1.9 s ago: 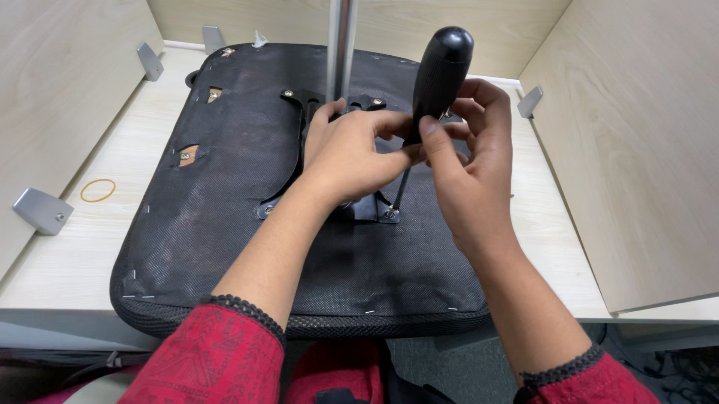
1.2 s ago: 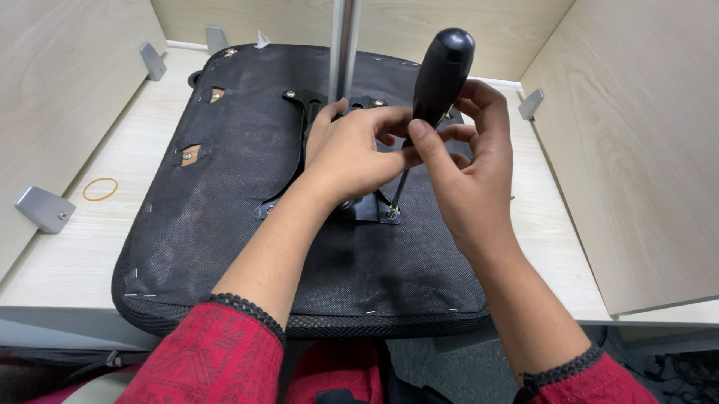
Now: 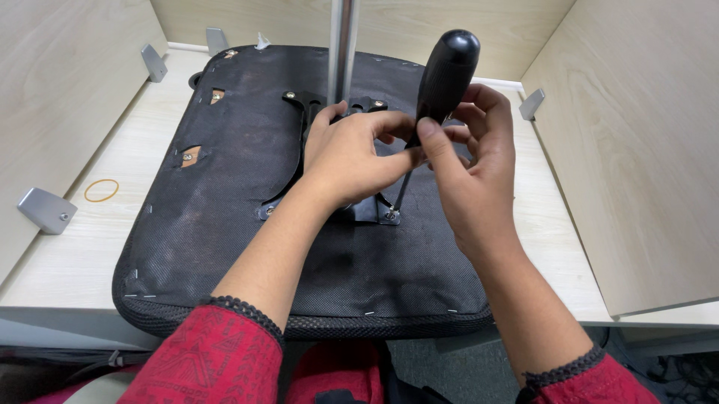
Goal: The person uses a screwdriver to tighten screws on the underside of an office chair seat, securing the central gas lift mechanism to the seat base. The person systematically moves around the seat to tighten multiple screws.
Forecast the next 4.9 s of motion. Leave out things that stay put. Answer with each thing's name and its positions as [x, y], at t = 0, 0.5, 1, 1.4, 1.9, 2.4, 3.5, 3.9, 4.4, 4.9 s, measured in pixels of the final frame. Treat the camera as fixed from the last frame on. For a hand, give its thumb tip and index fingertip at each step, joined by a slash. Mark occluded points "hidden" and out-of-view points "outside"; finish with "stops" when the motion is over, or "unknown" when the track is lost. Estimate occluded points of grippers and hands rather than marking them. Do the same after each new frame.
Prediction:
right hand: [424, 127]/[452, 90] [430, 123]/[457, 94] [421, 124]/[457, 98] [406, 136]/[445, 97] [421, 130]/[437, 96] [425, 130]/[446, 99] [421, 130]/[438, 99] [435, 124]/[451, 98] [418, 130]/[447, 101] [414, 132]/[440, 101]

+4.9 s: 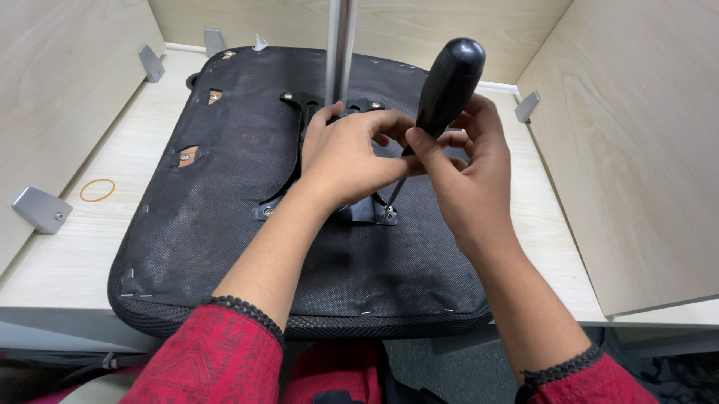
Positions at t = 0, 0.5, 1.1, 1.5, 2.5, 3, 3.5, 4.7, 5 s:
black-handled screwdriver: [434, 114] [432, 112] [430, 112] [438, 119] [444, 113] [447, 121] [464, 125] [517, 137] [506, 144]
small metal screw: [389, 210] [389, 210] [389, 210] [389, 210] [389, 210] [389, 210] [389, 210] [410, 215] [410, 217]
left hand: [430, 163]/[416, 141] [421, 159]/[417, 142] [423, 160]/[416, 142] [431, 173]/[410, 145] [417, 157]/[424, 134] [437, 175]/[418, 160] [439, 167]/[424, 148] [405, 213]/[407, 205] [410, 218]/[404, 216]
right hand: [411, 134]/[437, 104] [408, 137]/[433, 104] [431, 134]/[440, 101] [411, 137]/[431, 111] [436, 129]/[454, 94] [423, 131]/[448, 102] [462, 137]/[509, 84] [524, 137]/[547, 99] [504, 144]/[534, 103]

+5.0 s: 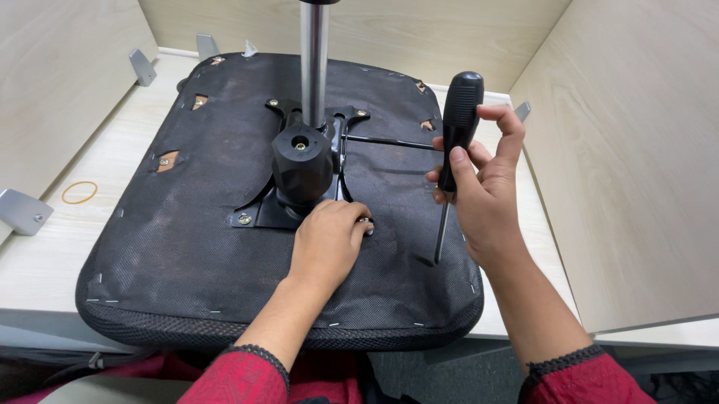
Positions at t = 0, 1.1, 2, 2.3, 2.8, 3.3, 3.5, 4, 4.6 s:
black-handled screwdriver: [455, 149] [443, 153] [464, 128] [437, 174] [494, 182] [507, 190] [496, 196] [497, 200] [532, 181]
small metal screw: [366, 221] [362, 223] [362, 214] [382, 186] [439, 179] [480, 174] [480, 180] [482, 195] [483, 215]
left hand: [369, 222]/[364, 221] [361, 225]/[361, 219] [365, 217]/[362, 206] [389, 190]/[389, 176] [414, 204]/[393, 182] [411, 233]/[401, 203] [411, 235]/[403, 205] [402, 234]/[398, 209] [383, 229]/[381, 212]
right hand: [453, 149]/[480, 108] [438, 158]/[413, 160] [450, 140]/[507, 84] [402, 193]/[408, 179] [461, 182]/[471, 179] [482, 181]/[491, 187] [469, 187]/[477, 191] [471, 189]/[480, 194] [506, 160]/[517, 167]

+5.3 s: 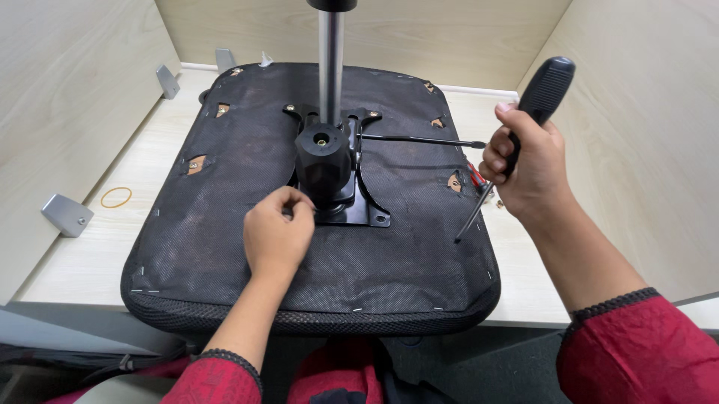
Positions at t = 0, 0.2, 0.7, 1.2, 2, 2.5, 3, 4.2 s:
black-handled screwdriver: [520, 132] [486, 131] [423, 126] [381, 127] [317, 133] [286, 152] [285, 158] [241, 145]
black chair seat with gas lift mechanism: [321, 192] [321, 192] [312, 189] [319, 192] [305, 197] [289, 196] [269, 200] [269, 200]
left hand: [298, 207]/[309, 212] [253, 198]/[252, 186] [228, 214]/[165, 190] [229, 220]/[164, 202] [265, 228]/[262, 213] [266, 231]/[261, 220] [266, 229]/[259, 222] [263, 229]/[257, 225]
right hand: [503, 109]/[513, 119] [471, 123]/[474, 116] [406, 136]/[406, 106] [366, 141]/[370, 100] [314, 144]/[350, 70] [278, 173]/[295, 86] [276, 176]/[294, 98] [218, 144]/[234, 71]

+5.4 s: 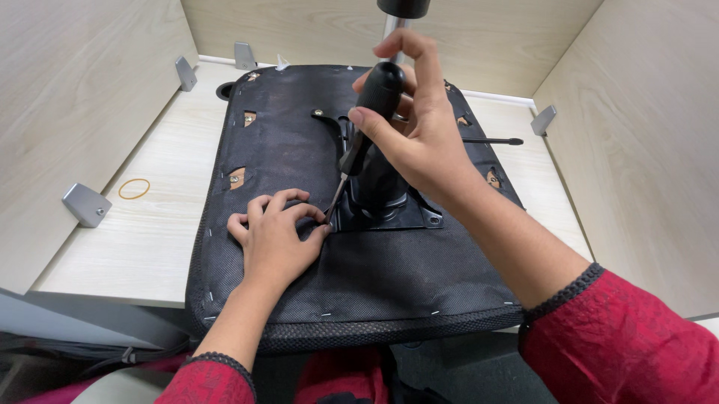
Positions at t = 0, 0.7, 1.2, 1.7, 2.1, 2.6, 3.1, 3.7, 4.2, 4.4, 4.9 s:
black-handled screwdriver: [364, 132] [353, 134] [345, 138] [353, 136] [363, 141] [360, 136] [371, 140] [353, 140] [358, 136] stops
left hand: [326, 233]/[321, 227] [287, 195]/[296, 184] [332, 135]/[351, 75] [367, 153]/[362, 101] [353, 143]/[366, 87] [358, 149]/[372, 90] [361, 162]/[381, 98] [351, 152]/[377, 122] [366, 165]/[374, 120] [356, 160]/[373, 111] [367, 164]/[368, 114]
right hand: [352, 118]/[374, 57] [355, 119]/[374, 53] [345, 115]/[356, 53] [355, 113]/[371, 56] [347, 119]/[368, 67] [361, 114]/[366, 65] [381, 112]/[380, 67] [361, 123]/[385, 58] [335, 148]/[371, 70] [357, 140]/[389, 68] [337, 137]/[368, 69]

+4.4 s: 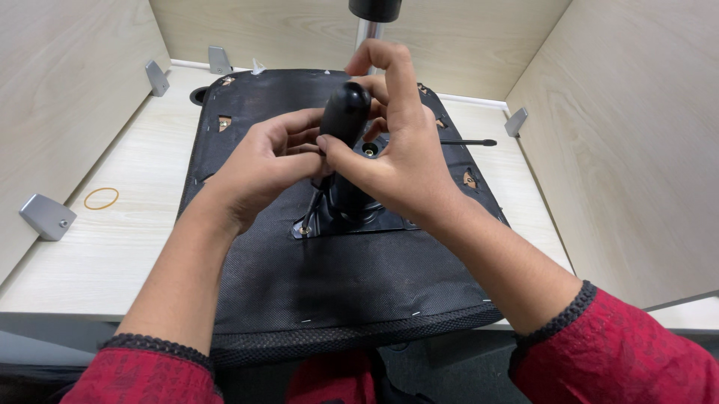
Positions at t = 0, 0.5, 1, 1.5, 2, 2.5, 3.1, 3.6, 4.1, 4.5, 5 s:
black-handled screwdriver: [333, 144] [331, 138] [326, 137] [325, 140] [318, 142] [310, 140] [315, 137] [317, 139] [322, 146] [331, 142] [343, 140]
left hand: [329, 160]/[345, 112] [340, 164]/[341, 115] [333, 160]/[332, 119] [324, 151]/[322, 112] [322, 160]/[328, 101] [332, 172]/[324, 119] [319, 165]/[317, 104] [331, 174]/[323, 124] [337, 175]/[334, 132] [329, 171]/[328, 124] [311, 247]/[309, 232]
right hand: [327, 140]/[356, 70] [307, 137]/[335, 71] [305, 134]/[328, 79] [319, 127]/[328, 78] [318, 119]/[330, 64] [307, 127]/[333, 52] [315, 128]/[333, 55] [310, 137]/[332, 69] [304, 147]/[332, 73] [333, 130]/[346, 62] [338, 129]/[350, 58]

